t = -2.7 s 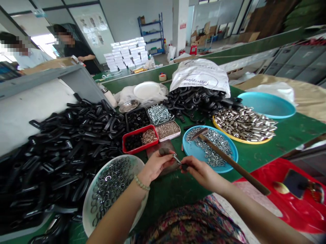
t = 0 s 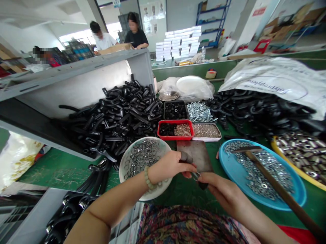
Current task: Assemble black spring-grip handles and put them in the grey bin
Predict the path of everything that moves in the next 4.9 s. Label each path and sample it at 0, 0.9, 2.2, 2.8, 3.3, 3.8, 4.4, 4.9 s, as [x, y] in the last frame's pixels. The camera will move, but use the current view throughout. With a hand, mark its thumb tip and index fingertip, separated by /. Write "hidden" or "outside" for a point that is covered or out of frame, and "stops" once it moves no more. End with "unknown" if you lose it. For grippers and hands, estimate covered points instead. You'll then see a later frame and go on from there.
black plastic end cap: [203, 184] [208, 174] [199, 160] [209, 172] [212, 178] [216, 184] [227, 181] [218, 181]
silver bolt: [196, 177] [201, 168] [193, 155] [203, 164] [204, 169] [207, 181] [218, 177] [211, 174]
curved black lever handle: hidden hidden [106, 146] [186, 165] [187, 158] hidden hidden hidden
left hand: [197, 171]/[195, 170] [193, 161]/[202, 157] [110, 138]/[101, 132] [193, 152]/[194, 147] [199, 163]/[200, 163] [205, 182]/[204, 179] [206, 174]/[211, 170] [211, 169]/[207, 172]
right hand: [209, 187]/[201, 181] [211, 175]/[207, 171] [202, 162]/[200, 157] [216, 177]/[204, 172] [215, 176]/[209, 176] [220, 189]/[210, 178] [226, 184]/[217, 176] [222, 182]/[216, 178]

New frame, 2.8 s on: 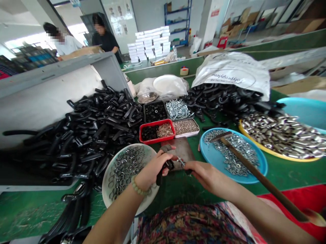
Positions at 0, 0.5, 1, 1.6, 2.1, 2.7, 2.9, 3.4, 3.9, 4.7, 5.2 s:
black plastic end cap: [188, 170] [190, 175] [194, 181] [202, 176] [195, 177] [195, 185] [204, 180] [200, 179] [204, 177] [201, 159] [197, 166]
silver bolt: [182, 163] [182, 168] [187, 179] [195, 174] [188, 172] [188, 177] [196, 179] [192, 172] [197, 175] [193, 154] [191, 162]
curved black lever handle: [164, 170] [164, 162] hidden hidden hidden hidden hidden hidden hidden [169, 143] [166, 142]
left hand: [170, 154]/[173, 147] [177, 163]/[179, 163] [183, 183]/[183, 180] [184, 175]/[187, 169] [187, 168]/[186, 170] [185, 173]/[183, 175] [188, 174]/[192, 170] [191, 170]/[190, 171] [190, 177]/[197, 173] [181, 153]/[182, 141] [190, 159]/[187, 164]
right hand: [194, 174]/[184, 171] [192, 173]/[188, 174] [197, 186]/[189, 176] [201, 179]/[194, 172] [199, 177]/[194, 175] [202, 186]/[195, 184] [208, 183]/[197, 174] [203, 177]/[198, 176] [206, 182]/[197, 171] [203, 160]/[201, 156] [200, 166]/[196, 165]

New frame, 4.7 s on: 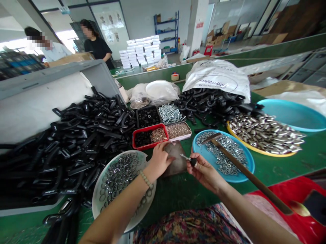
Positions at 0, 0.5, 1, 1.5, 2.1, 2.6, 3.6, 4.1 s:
black plastic end cap: [193, 161] [190, 169] [192, 168] [190, 170] [192, 168] [192, 168] [189, 166] [192, 168]
silver bolt: [185, 157] [184, 166] [184, 165] [183, 167] [186, 166] [183, 163] stops
left hand: [174, 156]/[175, 145] [182, 163]/[180, 168] [182, 165]/[182, 164] [181, 167]/[183, 163] [179, 169]/[185, 163] [173, 156]/[172, 154] [172, 163]/[177, 167] [175, 163]/[177, 151]
right hand: [195, 162]/[193, 158] [192, 168]/[189, 168] [193, 168]/[190, 164] [192, 170]/[189, 170] [194, 168]/[191, 165] [193, 168]/[190, 166] [190, 167]/[188, 163] [194, 167]/[191, 165]

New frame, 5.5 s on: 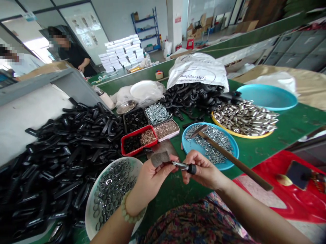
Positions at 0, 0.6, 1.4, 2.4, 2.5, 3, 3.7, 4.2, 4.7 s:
black plastic end cap: [192, 169] [188, 159] [148, 152] [142, 145] [142, 151] [149, 152] [159, 153] [153, 152] [155, 151]
silver bolt: [181, 165] [180, 158] hidden [141, 131] [149, 100] hidden hidden hidden hidden
left hand: [173, 165]/[177, 160] [187, 164]/[184, 152] [149, 153]/[154, 156] [140, 142]/[146, 146] [140, 146]/[145, 150] unknown
right hand: [193, 167]/[190, 164] [191, 159]/[186, 155] [148, 152]/[150, 151] [143, 126]/[143, 130] [147, 102]/[148, 105] [152, 98]/[151, 98] [172, 121]/[171, 122] [152, 121]/[152, 118] [161, 153]/[159, 153]

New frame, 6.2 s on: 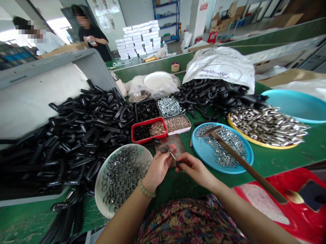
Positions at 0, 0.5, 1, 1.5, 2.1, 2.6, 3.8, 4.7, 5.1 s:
black plastic end cap: [179, 163] [179, 162] [182, 162] [185, 162] [186, 161] [188, 162] [186, 160] [186, 158] [184, 157]
silver bolt: [173, 157] [173, 156] [175, 157] [178, 158] [179, 156] [181, 158] [180, 158] [179, 153] [178, 152]
left hand: [171, 152]/[171, 147] [170, 152]/[171, 146] [170, 151]/[170, 148] [172, 153]/[174, 149] [176, 158]/[173, 150] [175, 156]/[175, 151] [177, 157]/[176, 157] [151, 144]/[151, 139] [156, 148]/[157, 138]
right hand: [180, 165]/[177, 162] [182, 164]/[177, 161] [183, 162]/[181, 161] [187, 163]/[185, 161] [188, 161]/[187, 159] [190, 162]/[188, 160] [188, 160]/[182, 152] [188, 158]/[185, 155] [186, 158]/[184, 154]

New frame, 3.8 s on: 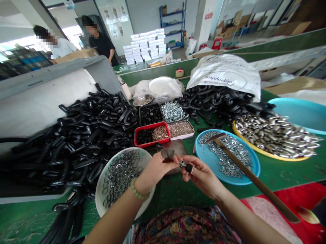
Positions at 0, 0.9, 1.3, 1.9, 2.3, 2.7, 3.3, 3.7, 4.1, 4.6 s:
black plastic end cap: [188, 167] [189, 166] [187, 164] [186, 171] [182, 169] [184, 177] [180, 172] [172, 159] [175, 160] [175, 161]
curved black lever handle: hidden [157, 146] [160, 148] [163, 167] [168, 170] [171, 169] [168, 170] [168, 152] [174, 154] [174, 155]
left hand: [180, 164]/[179, 164] [154, 149]/[153, 144] [159, 153]/[160, 142] [165, 152]/[173, 151] [176, 158]/[169, 155] [179, 174]/[175, 166] [178, 172]/[174, 160] [173, 161]/[174, 153] [173, 163]/[176, 155] [174, 163]/[173, 150]
right hand: [191, 167]/[185, 159] [191, 166]/[188, 162] [189, 165]/[187, 161] [191, 174]/[182, 170] [186, 171]/[179, 166] [187, 177]/[182, 175] [180, 172]/[179, 165] [164, 136]/[165, 137] [159, 130]/[159, 130] [178, 148]/[178, 151]

